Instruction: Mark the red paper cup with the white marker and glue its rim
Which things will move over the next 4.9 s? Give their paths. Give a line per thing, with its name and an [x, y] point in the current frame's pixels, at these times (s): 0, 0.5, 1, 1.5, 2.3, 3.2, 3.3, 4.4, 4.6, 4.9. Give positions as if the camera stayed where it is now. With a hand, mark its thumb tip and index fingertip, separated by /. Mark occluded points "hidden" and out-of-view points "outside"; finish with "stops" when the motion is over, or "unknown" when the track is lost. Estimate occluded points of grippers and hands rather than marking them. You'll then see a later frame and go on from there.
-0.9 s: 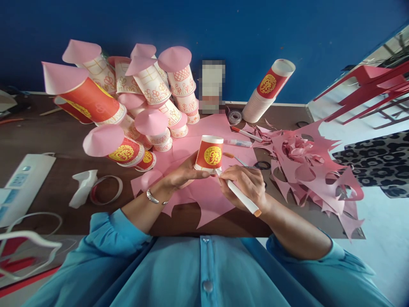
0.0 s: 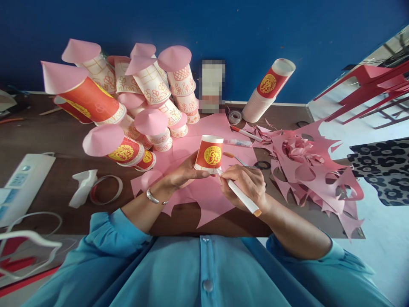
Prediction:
left hand: [214, 175]/[216, 162] [213, 176]/[217, 158] [212, 176]/[217, 159] [216, 176]/[223, 160] [212, 173]/[218, 160] [212, 170]/[219, 150] [211, 169]/[218, 150] [213, 172]/[219, 154] [212, 173]/[218, 154] [212, 172]/[217, 157]

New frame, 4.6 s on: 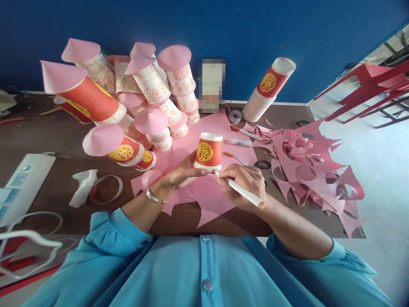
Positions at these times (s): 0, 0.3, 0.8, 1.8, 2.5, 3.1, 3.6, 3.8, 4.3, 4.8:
white marker with orange end: [242, 191] [244, 192] [240, 193] [239, 191] [239, 193] [239, 191] [238, 193] [238, 193] [238, 199] [236, 195]

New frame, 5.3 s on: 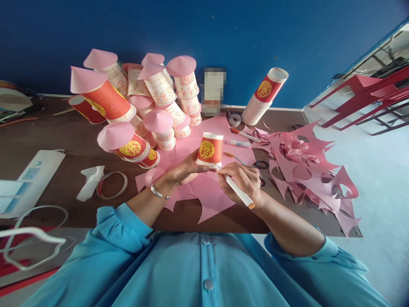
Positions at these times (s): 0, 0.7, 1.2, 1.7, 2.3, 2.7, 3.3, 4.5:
white marker with orange end: [236, 188] [235, 188] [240, 189] [239, 177] [238, 169] [232, 173] [236, 189] [240, 189]
left hand: [215, 169]/[221, 149] [215, 169]/[222, 148] [215, 170]/[220, 150] [205, 162]/[213, 153] [206, 161]/[214, 145] [212, 166]/[217, 152] [210, 164]/[219, 146] [208, 164]/[211, 152]
right hand: [220, 170]/[219, 176] [218, 171]/[217, 176] [222, 170]/[220, 175] [225, 165]/[222, 160] [222, 165]/[219, 163] [222, 171]/[213, 166] [222, 178]/[222, 179] [222, 178]/[219, 176]

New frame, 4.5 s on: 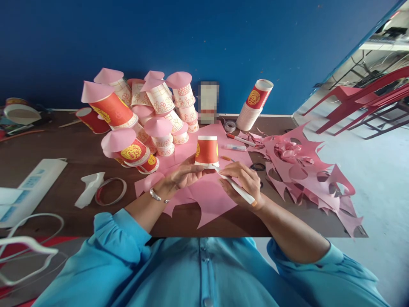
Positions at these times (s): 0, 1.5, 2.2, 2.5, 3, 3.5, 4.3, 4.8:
white marker with orange end: [236, 187] [240, 187] [239, 187] [238, 184] [237, 175] [236, 176] [236, 181] [236, 184]
right hand: [220, 177]/[216, 174] [222, 175]/[220, 179] [223, 174]/[220, 178] [222, 171]/[220, 174] [222, 166]/[221, 167] [220, 167]/[221, 168] [222, 170]/[220, 173] [222, 171]/[219, 174]

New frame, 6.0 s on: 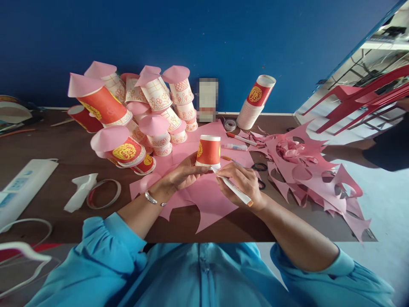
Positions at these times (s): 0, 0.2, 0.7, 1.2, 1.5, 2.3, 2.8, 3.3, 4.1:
white marker with orange end: [233, 188] [233, 187] [234, 184] [236, 186] [234, 186] [234, 188] [234, 186] [235, 188] [242, 182]
right hand: [217, 176]/[214, 178] [219, 174]/[215, 177] [221, 171]/[216, 175] [221, 172]/[218, 177] [220, 173]/[217, 178] [219, 174]/[217, 179] [220, 172]/[217, 177] [221, 174]/[217, 179] [226, 168]/[223, 169]

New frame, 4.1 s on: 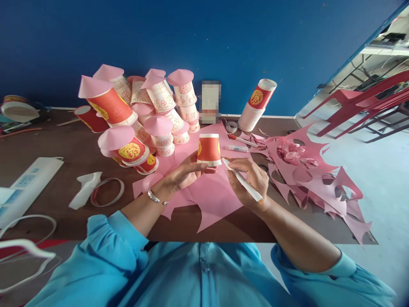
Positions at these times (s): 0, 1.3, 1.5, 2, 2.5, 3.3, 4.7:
white marker with orange end: [243, 182] [235, 190] stops
left hand: [210, 165]/[215, 151] [212, 169]/[216, 154] [212, 171]/[217, 153] [217, 174]/[217, 151] [218, 173]/[219, 152] [215, 172]/[216, 152] [212, 171]/[217, 154]
right hand: [228, 169]/[225, 169] [220, 177]/[218, 179] [220, 177]/[218, 180] [220, 177]/[217, 178] [220, 176]/[217, 179] [223, 176]/[220, 181] [220, 177]/[218, 178]

